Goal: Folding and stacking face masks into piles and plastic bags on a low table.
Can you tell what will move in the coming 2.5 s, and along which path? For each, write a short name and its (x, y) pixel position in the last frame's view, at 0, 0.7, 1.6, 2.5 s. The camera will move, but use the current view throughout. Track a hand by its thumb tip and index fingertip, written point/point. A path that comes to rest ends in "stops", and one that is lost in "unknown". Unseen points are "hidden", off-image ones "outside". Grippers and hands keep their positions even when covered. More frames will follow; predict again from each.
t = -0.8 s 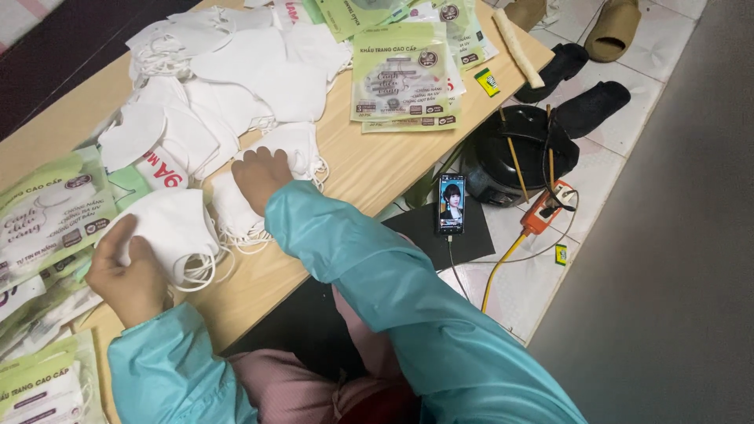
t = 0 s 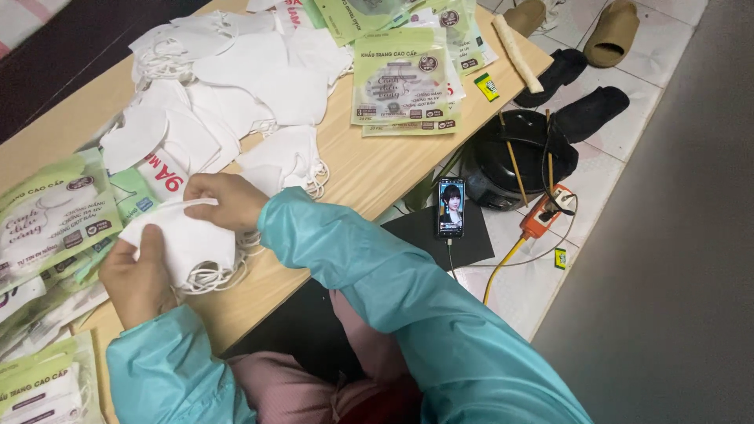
white face mask: (283, 155) (283, 155) (285, 148) (177, 229)
left hand: (153, 227)/(155, 224) (137, 241)/(96, 215) (144, 237)/(140, 220) (140, 223)/(148, 231)
right hand: (186, 212)/(189, 203) (265, 195)/(249, 181) (265, 187)/(253, 165) (187, 214)/(195, 201)

